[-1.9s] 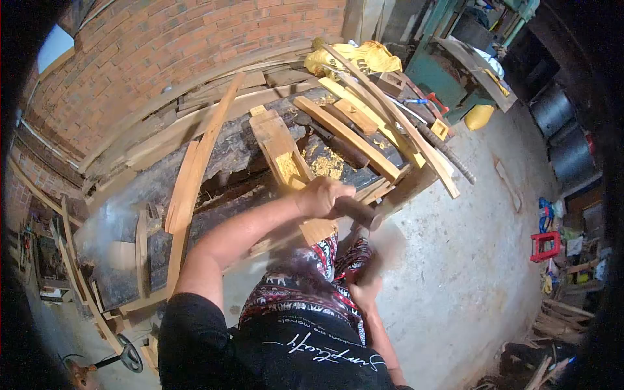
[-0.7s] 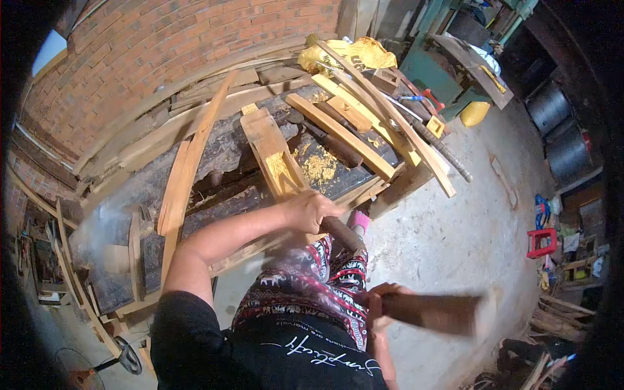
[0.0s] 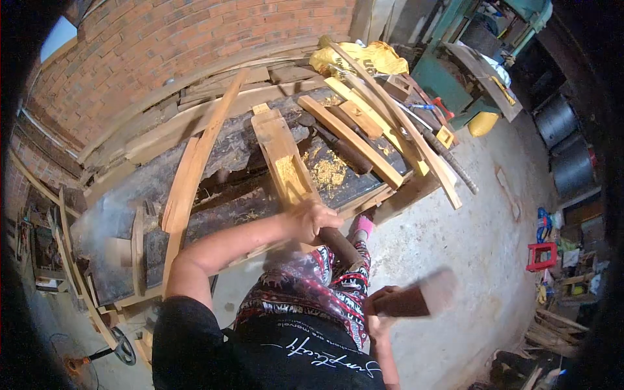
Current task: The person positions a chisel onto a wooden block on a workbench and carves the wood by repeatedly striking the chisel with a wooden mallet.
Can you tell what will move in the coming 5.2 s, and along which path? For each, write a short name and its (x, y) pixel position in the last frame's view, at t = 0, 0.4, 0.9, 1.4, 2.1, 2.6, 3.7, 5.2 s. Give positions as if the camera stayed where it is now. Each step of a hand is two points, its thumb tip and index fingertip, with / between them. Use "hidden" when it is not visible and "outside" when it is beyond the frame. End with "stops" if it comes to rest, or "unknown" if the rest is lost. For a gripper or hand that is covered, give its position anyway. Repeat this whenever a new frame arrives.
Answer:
chisel with dark wooden handle: (325, 234) (326, 220) (333, 215) (332, 219) (329, 227) (335, 205) (327, 218) (289, 193)
wooden club mallet: (409, 299) (360, 266) (378, 256) (391, 272) (392, 270) (396, 268) (364, 260) (342, 240)
left hand: (335, 238)/(328, 228) (337, 229)/(334, 218) (343, 223)/(337, 214) (343, 215)/(342, 210) (342, 232)/(333, 220) (350, 203)/(341, 205) (334, 227)/(332, 217) (308, 192)/(294, 189)
right hand: (361, 303)/(383, 287) (343, 298)/(357, 286) (349, 287)/(367, 273) (360, 295)/(383, 282) (363, 292)/(383, 280) (364, 286)/(387, 274) (344, 287)/(370, 264) (346, 274)/(354, 250)

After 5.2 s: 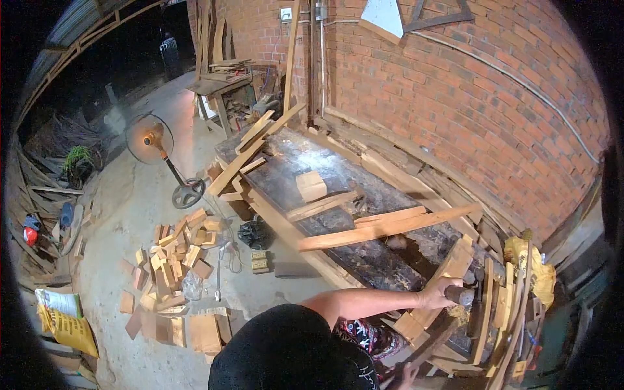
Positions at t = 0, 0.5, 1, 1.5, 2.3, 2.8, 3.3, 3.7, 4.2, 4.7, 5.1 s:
chisel with dark wooden handle: (452, 293) (450, 285) (446, 279) (443, 284) (418, 350) (439, 331) (439, 327) (440, 326) (449, 307) (428, 332) (427, 334)
wooden club mallet: (424, 351) (422, 351) (442, 352) (429, 341) outside outside outside (426, 388) outside outside outside
left hand: (459, 304)/(457, 295) (460, 295)/(460, 286) (457, 290)/(454, 281) (452, 293)/(450, 287) (420, 358)/(426, 350) (448, 340)/(443, 330) (448, 333)/(443, 324) (449, 331)/(444, 324) (454, 322)/(453, 308) (435, 338)/(431, 329) (429, 343)/(436, 332)
right hand: (402, 368)/(417, 365) (389, 373)/(411, 372) (401, 364)/(415, 364) (406, 353)/(422, 356) (400, 387)/outside outside (395, 385)/(415, 389) (390, 383)/(409, 386) (401, 382)/outside (395, 385)/(407, 387) outside

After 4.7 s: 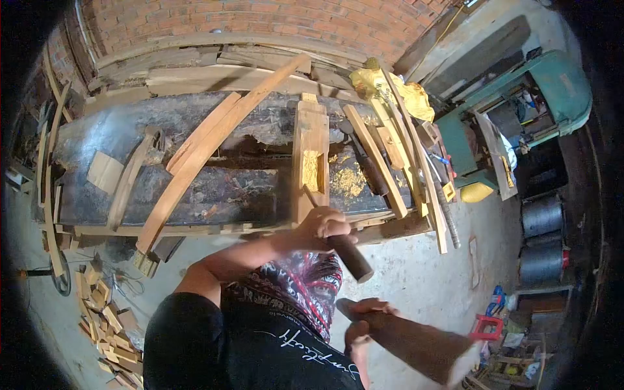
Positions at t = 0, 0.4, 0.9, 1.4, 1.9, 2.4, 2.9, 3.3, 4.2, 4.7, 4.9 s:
chisel with dark wooden handle: (338, 240) (339, 241) (334, 236) (350, 183) (340, 229) (337, 226) (335, 229) (350, 209) (332, 218) (341, 199) (331, 142)
wooden club mallet: (414, 343) (394, 319) (400, 337) (371, 287) (406, 321) (422, 336) (378, 303) (386, 279) (417, 334) (372, 258) (384, 264)
left hand: (352, 241)/(339, 234) (349, 247)/(347, 234) (352, 240)/(334, 232) (362, 192)/(357, 188) (361, 230)/(336, 224) (353, 227)/(335, 222) (352, 229)/(338, 225) (368, 211)/(357, 203) (347, 218)/(336, 211) (356, 200)/(349, 193) (357, 156)/(351, 146)
right hand: (355, 310)/(367, 299) (351, 319)/(376, 306) (341, 320)/(352, 307) (336, 308)/(352, 296) (354, 326)/(363, 304) (346, 315)/(357, 305) (338, 301)/(353, 289) (357, 303)/(381, 293) (360, 312)/(376, 296) (347, 280)/(364, 269) (351, 284)/(380, 271)

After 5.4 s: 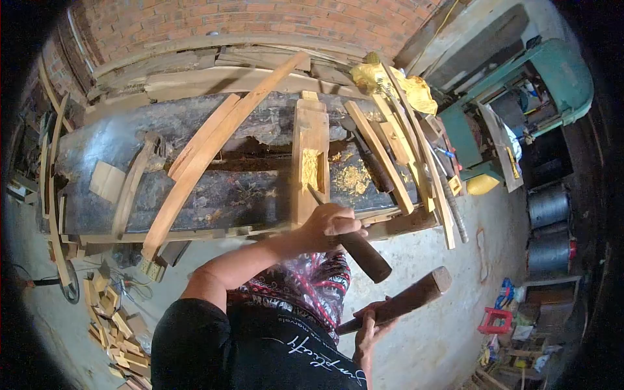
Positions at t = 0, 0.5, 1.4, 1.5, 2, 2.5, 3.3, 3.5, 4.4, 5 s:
chisel with dark wooden handle: (348, 237) (339, 221) (340, 221) (341, 221) (343, 199) (327, 177) (357, 215) (370, 218) (355, 215) (382, 216)
wooden club mallet: (405, 300) (384, 286) (400, 298) (407, 309) (429, 309) (365, 259) (376, 281) (384, 283) (406, 232) (416, 256)
left hand: (361, 239)/(357, 230) (349, 220)/(343, 218) (349, 219)/(345, 217) (349, 218)/(344, 215) (351, 204)/(347, 197) (349, 184)/(343, 171) (368, 221)/(362, 211) (381, 222)/(375, 214) (366, 220)/(362, 210) (382, 228)/(379, 217)
right hand: (371, 312)/(391, 300) (345, 303)/(375, 287) (350, 311)/(372, 291) (353, 314)/(364, 297) (362, 298)/(390, 280) (343, 285)/(360, 277) (353, 301)/(373, 291) (358, 303)/(377, 294) (355, 258)/(380, 238) (401, 268)/(419, 257)

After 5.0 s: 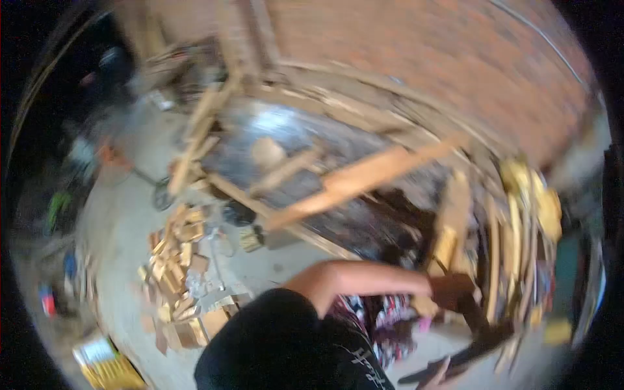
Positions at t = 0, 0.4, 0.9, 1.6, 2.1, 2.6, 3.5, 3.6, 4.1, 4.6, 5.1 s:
chisel with dark wooden handle: (466, 304) (442, 319) (440, 311) (446, 302) (447, 302) (474, 282) (447, 293) stops
wooden club mallet: (468, 356) (437, 366) (434, 374) (429, 359) (437, 354) (445, 363) (442, 379) (444, 389) outside (436, 360) (437, 352)
left hand: (460, 314)/(464, 304) (442, 322)/(446, 319) (438, 309)/(446, 311) (447, 311)/(449, 300) (445, 308)/(449, 300) (476, 295)/(478, 287) (445, 297)/(448, 288) (448, 296)/(452, 287) stops
right hand: (450, 359)/(469, 359) (407, 373)/(433, 375) (402, 373)/(425, 377) (403, 361)/(427, 364) (408, 357)/(431, 360) (413, 359)/(433, 362) (415, 363)/(436, 369) (416, 368)/(440, 372) (416, 377)/(432, 373) (408, 354)/(436, 361) (405, 354)/(434, 361)

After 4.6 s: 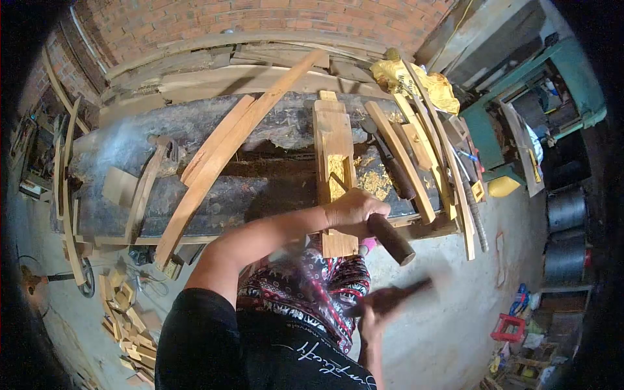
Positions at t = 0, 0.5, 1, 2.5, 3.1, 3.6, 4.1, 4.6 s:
chisel with dark wooden handle: (375, 222) (376, 228) (380, 205) (376, 217) (380, 211) (339, 123) (344, 127) (353, 147)
wooden club mallet: (405, 292) (400, 284) (400, 287) (410, 281) (416, 285) (406, 283) (397, 283) (398, 186)
left hand: (378, 228)/(377, 219) (379, 228)/(376, 221) (388, 213)/(382, 201) (378, 224)/(375, 213) (382, 211)/(382, 204) (357, 133)/(351, 115) (362, 139)/(354, 130) (365, 157)/(366, 137)
right hand: (372, 303)/(405, 293) (369, 302)/(403, 293) (362, 307)/(380, 300) (375, 301)/(397, 292) (376, 303)/(399, 297) (365, 307)/(386, 296) (363, 310)/(381, 300) (385, 252)/(418, 229)

